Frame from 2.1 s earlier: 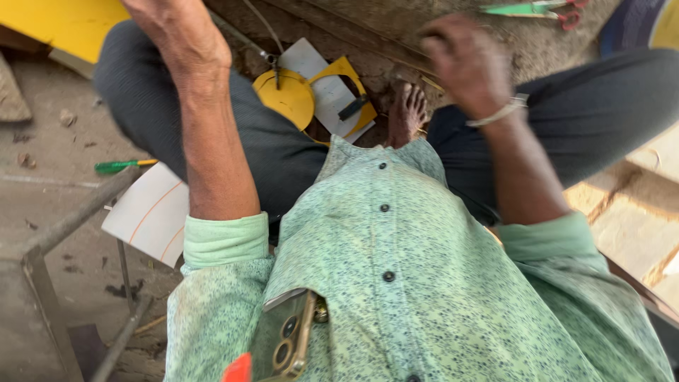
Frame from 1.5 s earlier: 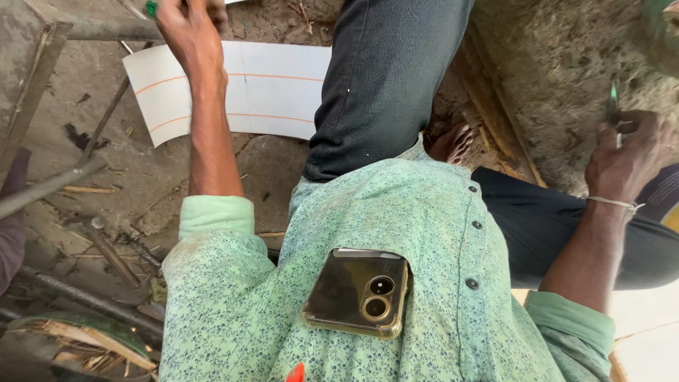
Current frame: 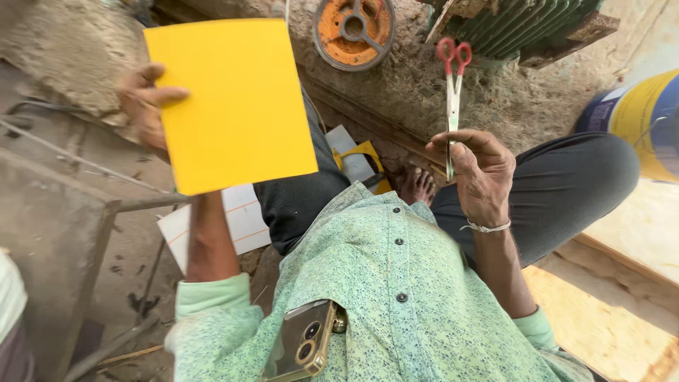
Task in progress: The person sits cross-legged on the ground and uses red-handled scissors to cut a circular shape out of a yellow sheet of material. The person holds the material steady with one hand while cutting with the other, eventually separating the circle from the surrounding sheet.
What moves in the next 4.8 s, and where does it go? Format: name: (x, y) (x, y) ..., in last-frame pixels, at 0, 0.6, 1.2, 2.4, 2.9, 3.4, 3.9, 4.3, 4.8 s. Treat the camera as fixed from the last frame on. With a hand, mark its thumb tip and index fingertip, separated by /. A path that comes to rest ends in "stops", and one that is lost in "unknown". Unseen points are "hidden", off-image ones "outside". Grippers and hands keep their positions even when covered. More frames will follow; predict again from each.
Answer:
yellow square sheet: (231, 104) (276, 118) (287, 59) (277, 25) (331, 45) (354, 43) (360, 47) stops
red-handled scissors: (453, 101) (486, 116) (436, 53) (433, 65) (431, 66) (403, 77) (412, 69) (432, 62) (429, 61)
left hand: (204, 87)/(181, 91) (239, 114)/(229, 119) (282, 116)/(256, 89) (218, 29)/(227, 35) (291, 20)/(284, 27) (337, 25)/(313, 5) (310, 27)/(285, 14) (339, 61)/(299, 29) (340, 55)/(301, 27)
right hand: (457, 144)/(454, 127) (458, 139)/(466, 121) (425, 68)/(429, 74) (415, 63)/(410, 70) (415, 64)/(406, 67) (392, 74)/(392, 59) (406, 67)/(406, 49) (420, 62)/(421, 54) (417, 62)/(419, 49)

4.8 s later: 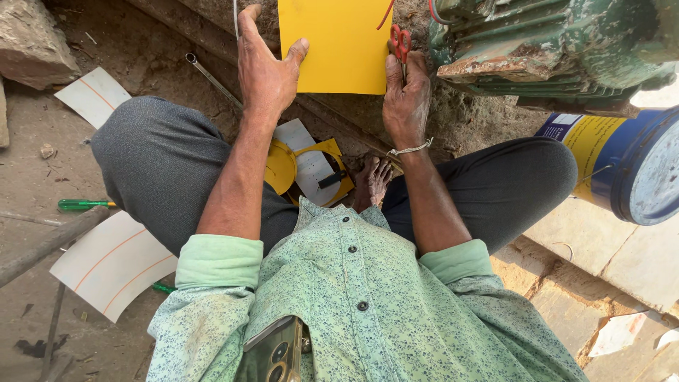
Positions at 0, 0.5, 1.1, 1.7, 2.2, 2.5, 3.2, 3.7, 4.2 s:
yellow square sheet: (335, 40) (332, 39) (326, 32) (333, 34) (328, 30) (324, 12) (361, 23) stops
red-handled scissors: (402, 60) (398, 60) (390, 56) (410, 55) (382, 49) (376, 38) outside outside outside
left hand: (304, 43)/(259, 7) (311, 34)/outside (361, 77)/(350, 19) (361, 63)/(354, 27) (340, 56)/(313, 4) (298, 27)/(262, 3) (526, 35)/outside outside outside
right hand: (389, 59)/(390, 44) (385, 58)/(386, 48) (378, 55)/(380, 45) (402, 58)/(404, 50) (365, 50)/(392, 33) (363, 45)/(387, 26) outside outside outside

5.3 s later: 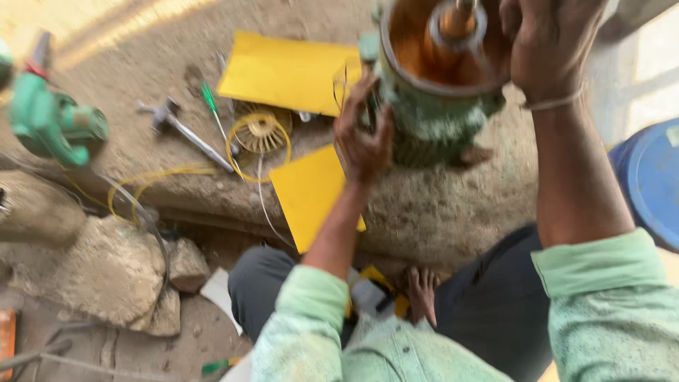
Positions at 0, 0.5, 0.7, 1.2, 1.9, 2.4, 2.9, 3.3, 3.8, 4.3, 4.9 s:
yellow square sheet: (316, 197) (316, 197) (316, 197) (321, 182) (320, 189) (368, 188) (372, 185) (383, 185) (383, 189) stops
red-handled scissors: hidden hidden hidden hidden (368, 160) (413, 159) (416, 158) (416, 152) (427, 152) (426, 153) (415, 155)
right hand: outside/(537, 4) (448, 210)/(459, 203) (420, 239)/(428, 227) (412, 257)/(416, 238) (360, 164)/(366, 167) (402, 164)/(407, 153) (401, 164)/(409, 157) (409, 161)/(413, 152) (416, 155)/(420, 147) (419, 155)/(424, 141) (399, 160)/(403, 152)

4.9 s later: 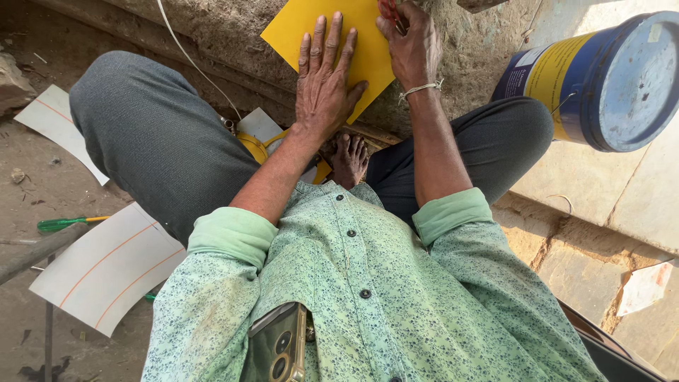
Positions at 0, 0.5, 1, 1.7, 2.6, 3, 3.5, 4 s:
yellow square sheet: (337, 48) (328, 53) (328, 53) (338, 52) (337, 28) (353, 42) (329, 53) (326, 51)
red-handled scissors: (397, 21) (401, 40) (397, 48) (427, 47) (364, 117) (360, 111) (409, 73) (392, 81)
left hand: (365, 82)/(351, 28) (365, 82)/(345, 28) (367, 81)/(340, 28) (340, 82)/(339, 31) (358, 70)/(349, 33) (362, 78)/(345, 36) (365, 85)/(354, 33) (364, 88)/(346, 30)
right hand: (376, 19)/(384, 10) (376, 45)/(387, 31) (377, 52)/(389, 44) (411, 41)/(420, 38) (330, 128)/(340, 98) (330, 110)/(337, 91) (375, 68)/(396, 61) (369, 68)/(393, 55)

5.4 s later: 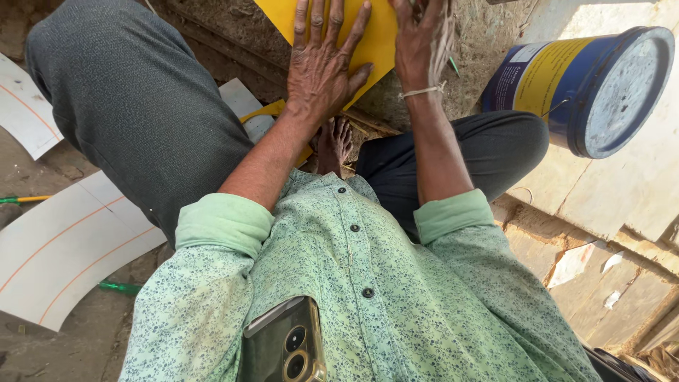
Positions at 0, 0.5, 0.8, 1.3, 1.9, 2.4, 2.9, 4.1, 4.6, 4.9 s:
red-handled scissors: (426, 27) (403, 5) (391, 4) outside outside outside outside (408, 6) (408, 20) (416, 56)
left hand: (374, 64)/(365, 7) (378, 68)/(368, 5) (383, 70)/(372, 8) (380, 75)/(373, 8) (378, 71)/(377, 3) (381, 66)/(369, 4) (379, 71)/(377, 4) (381, 74)/(383, 11) stops
right hand: (397, 6)/outside outside outside outside outside outside outside (401, 8)/outside (402, 18)/(417, 12) (405, 42)/(423, 40)

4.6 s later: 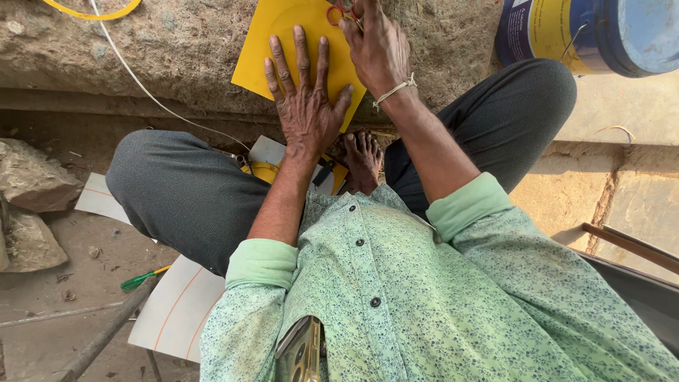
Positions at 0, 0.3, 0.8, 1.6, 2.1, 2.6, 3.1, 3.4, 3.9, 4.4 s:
red-handled scissors: (359, 23) (383, 48) (366, 31) (402, 37) (327, 23) (355, 34) (327, 19) (297, 35) (284, 50) (289, 17)
left hand: (350, 85)/(321, 39) (350, 87)/(321, 40) (352, 84)/(320, 37) (354, 79)/(322, 30) (359, 85)/(328, 30) (349, 83)/(320, 26) (334, 86)/(314, 51) (352, 114)/(318, 67) (338, 102)/(331, 69) (340, 102)/(335, 68)
right hand: (352, 26)/(363, 12) (367, 43)/(382, 31) (355, 34)/(371, 11) (384, 29)/(396, 21) (325, 36)/(332, 3) (344, 33)/(363, 1) (315, 29)/outside (281, 41)/(283, 23) (265, 57)/(266, 42) (269, 36)/(272, 9)

